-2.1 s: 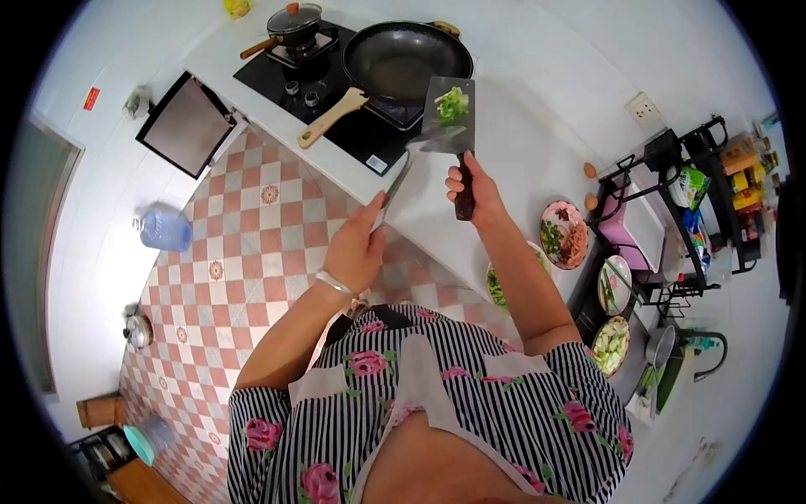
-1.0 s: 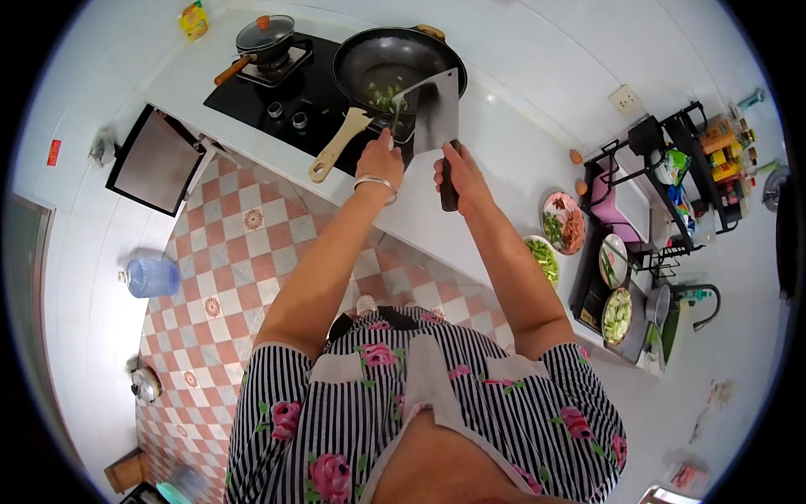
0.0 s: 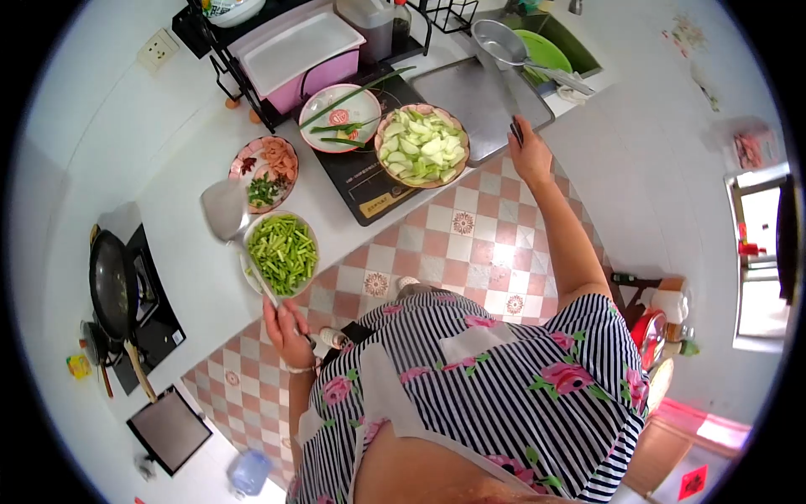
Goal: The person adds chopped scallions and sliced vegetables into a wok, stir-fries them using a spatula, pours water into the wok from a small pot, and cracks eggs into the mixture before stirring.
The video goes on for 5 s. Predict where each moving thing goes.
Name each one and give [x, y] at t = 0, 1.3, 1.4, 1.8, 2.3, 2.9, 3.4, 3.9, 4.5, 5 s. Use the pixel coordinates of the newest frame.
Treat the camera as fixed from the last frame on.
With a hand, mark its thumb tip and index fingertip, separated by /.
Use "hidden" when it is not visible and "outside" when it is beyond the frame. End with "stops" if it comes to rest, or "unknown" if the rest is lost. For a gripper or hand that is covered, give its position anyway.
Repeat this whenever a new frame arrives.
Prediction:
steel cleaver with dark handle: [501, 91] [471, 104] [471, 104] [471, 104] [471, 104] [471, 104] hidden hidden hidden hidden
metal spatula: [239, 246] [510, 104] [502, 119] [468, 110] [507, 131] [247, 255] [153, 337] [115, 330] [108, 316] [108, 316]
chopped scallions: [121, 300] [121, 300] [121, 300] [121, 300] [121, 300] [121, 300] [121, 300] [121, 300] [115, 315] [111, 335]
pink-rimmed plate: [422, 146] [422, 146] [422, 146] [421, 147] [431, 185] [244, 376] [197, 441] [160, 414] [144, 409] [133, 408]
sliced pale green vegetables: [422, 145] [422, 145] [422, 145] [420, 146] [432, 183] [243, 372] [197, 440] [162, 411] [147, 404] [131, 409]
left hand: [281, 309]/[269, 289] [398, 220]/[387, 212] [402, 205]/[392, 200] [406, 179]/[398, 176] [417, 223]/[399, 209] [270, 405]/[254, 379] [228, 464]/[214, 448] [189, 440]/[178, 423] [168, 433]/[163, 416] [151, 431]/[145, 412]
right hand: [511, 135]/[517, 117] [504, 158]/[495, 159] [498, 164]/[494, 161] [464, 151]/[462, 152] [482, 190]/[481, 189] [301, 305]/[289, 288] [200, 371]/[190, 344] [132, 326]/[124, 314] [114, 312]/[111, 307] [121, 317]/[116, 308]

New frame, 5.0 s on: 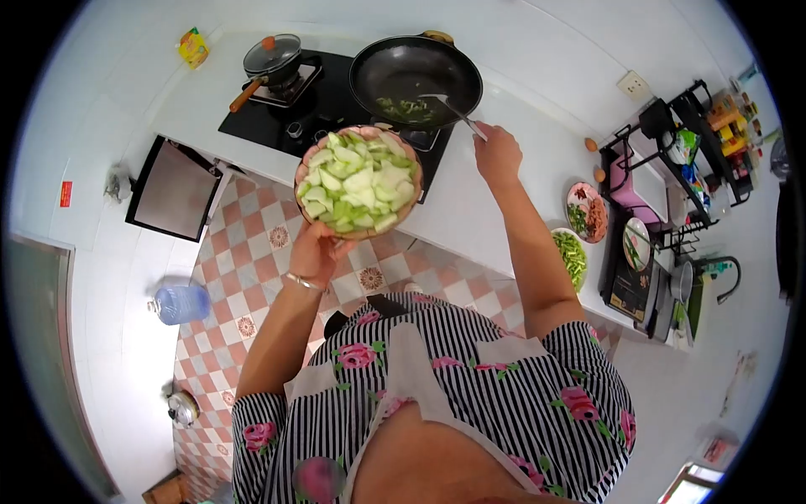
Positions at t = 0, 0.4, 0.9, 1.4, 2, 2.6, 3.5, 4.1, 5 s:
metal spatula: [456, 111] [471, 127] [471, 124] [467, 121] [449, 95] [451, 94] [433, 94] [453, 80] [455, 100]
chopped scallions: [403, 108] [429, 113] [429, 113] hidden hidden hidden hidden hidden hidden
pink-rimmed plate: [359, 183] [361, 109] [379, 78] [382, 53] [396, 57] [400, 49] [284, 161] [268, 233] [401, 208]
sliced pale green vegetables: [358, 180] [362, 107] [385, 78] [416, 88] [433, 99] [433, 99] [407, 89] [399, 91] [401, 93]
left hand: [330, 225]/[336, 199] [335, 132]/[338, 121] [359, 79]/[356, 73] [367, 62]/[351, 47] [367, 55]/[364, 34] [371, 51]/[373, 20] [266, 201]/[265, 189] [257, 275]/[258, 262] [364, 226]/[364, 213]
right hand: [478, 138]/[479, 125] [496, 165]/[498, 153] [491, 162]/[494, 149] [485, 155]/[487, 142] [467, 123]/[468, 109] [480, 122]/[475, 110] [457, 109]/[452, 100] [488, 83]/[488, 81] [494, 112]/[485, 102]

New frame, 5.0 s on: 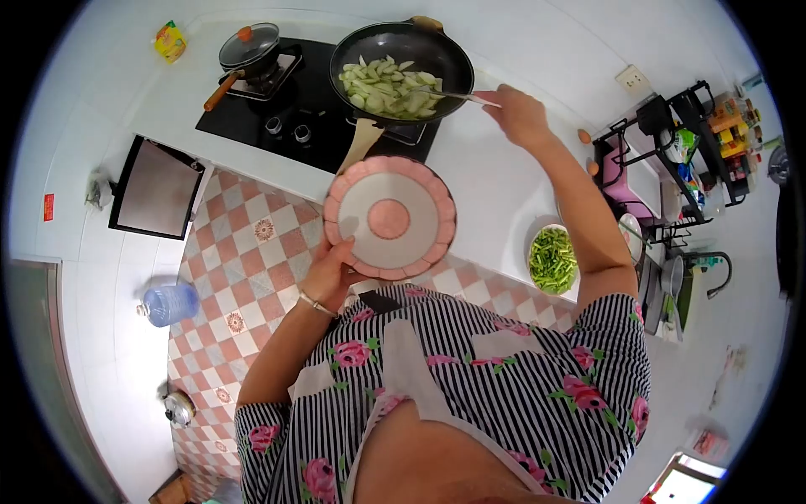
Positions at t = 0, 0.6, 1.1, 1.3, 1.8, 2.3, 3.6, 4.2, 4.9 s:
metal spatula: [447, 94] [428, 77] [457, 102] [445, 71] [454, 84] [428, 58] [429, 69] [436, 103] [398, 84]
pink-rimmed plate: [389, 218] [474, 204] stops
sliced pale green vegetables: [388, 88] [392, 81] [404, 81] [400, 79] [387, 80] [378, 72] [385, 73] [359, 70] [373, 67]
small green vegetable scrap: hidden hidden hidden hidden hidden hidden hidden [346, 137] [359, 152]
left hand: [350, 237]/[349, 219] [454, 209]/[446, 203] [471, 210]/[464, 205] [464, 213]/[459, 209] [378, 166]/[377, 157] [365, 170]/[364, 167] [329, 88]/[332, 88] [337, 132]/[339, 133] [347, 148]/[349, 149]
right hand: [489, 108]/[480, 97] [443, 88]/[435, 79] [497, 104]/[487, 96] [472, 81]/[467, 71] [500, 95]/[491, 84] [447, 66]/[445, 56] [455, 79]/[453, 83] [474, 126]/[470, 113] [430, 107]/[425, 93]

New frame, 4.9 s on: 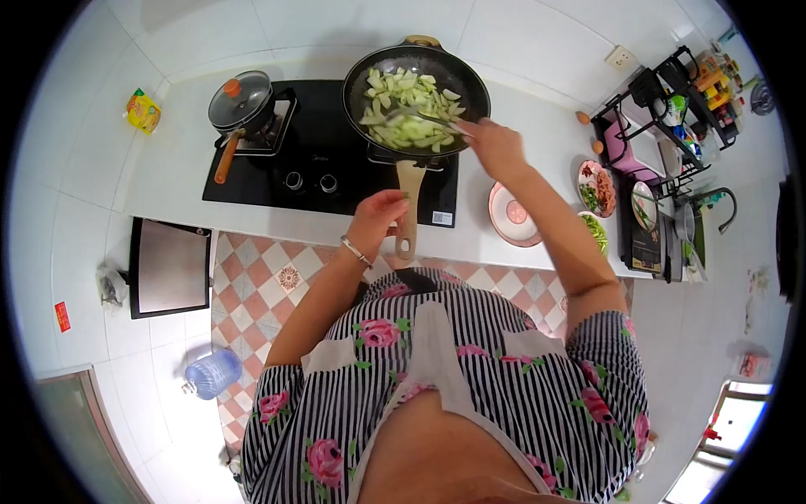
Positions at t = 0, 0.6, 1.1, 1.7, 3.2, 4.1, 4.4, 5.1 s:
metal spatula: [431, 120] [469, 81] [436, 91] [424, 83] [477, 137] hidden hidden hidden
small green vegetable scrap: [404, 195] [402, 199] [392, 204] [388, 208] [395, 216] [511, 344] hidden hidden
left hand: [406, 200]/[406, 200] [402, 203]/[403, 203] [390, 211]/[390, 209] [387, 216]/[388, 212] [394, 222]/[394, 220] [533, 346]/[542, 344] [524, 335]/[530, 332] [509, 284]/[517, 268]
right hand: [469, 139]/[461, 125] [503, 93]/[502, 89] [478, 95]/[478, 92] [442, 88]/[440, 81] [507, 168]/[503, 152] [521, 336]/[520, 336] [561, 417]/[548, 404] [578, 302]/[574, 297]

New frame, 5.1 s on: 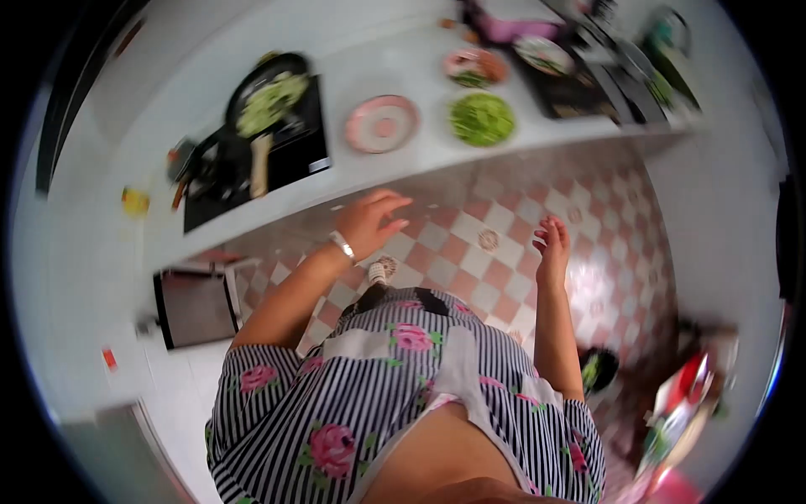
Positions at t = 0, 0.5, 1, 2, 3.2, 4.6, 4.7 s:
metal spatula: hidden [291, 120] [296, 103] [283, 83] [308, 80] [295, 57] [298, 67]
sliced pale green vegetables: [271, 102] [271, 102] [264, 108] [278, 110] [275, 107] [291, 108] [286, 110]
left hand: [401, 225]/[406, 204] [288, 206]/[274, 186] [299, 198]/[281, 176] stops
right hand: [552, 223]/[548, 218] [317, 142]/[316, 117] [321, 93]/[319, 87] [303, 74]/[311, 67] [343, 54]/[334, 52] [311, 45]/[321, 43] [315, 40]/[328, 38]

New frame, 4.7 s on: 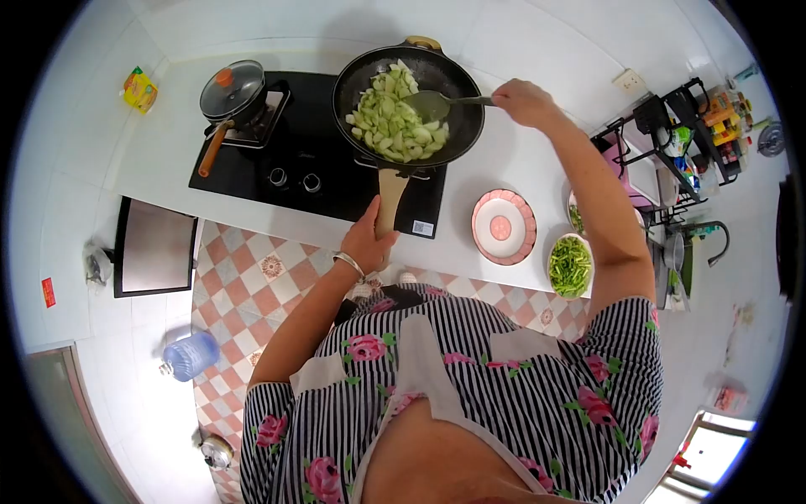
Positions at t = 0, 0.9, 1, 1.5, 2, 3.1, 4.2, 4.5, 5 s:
metal spatula: [456, 101] [459, 142] [482, 145] [444, 71] [485, 140] [454, 142] [484, 135] [458, 91] [427, 98]
sliced pale green vegetables: [395, 117] [395, 127] [398, 127] [406, 106] [413, 121] [396, 127] [414, 122] [402, 114] [388, 117]
right hand: [496, 96]/[501, 100] [517, 165]/[508, 149] [540, 164]/[531, 149] [464, 88]/[461, 79] [532, 144]/[523, 134] [501, 162]/[494, 150] [536, 145]/[526, 132] [494, 101]/[497, 98] [460, 110]/[460, 110]

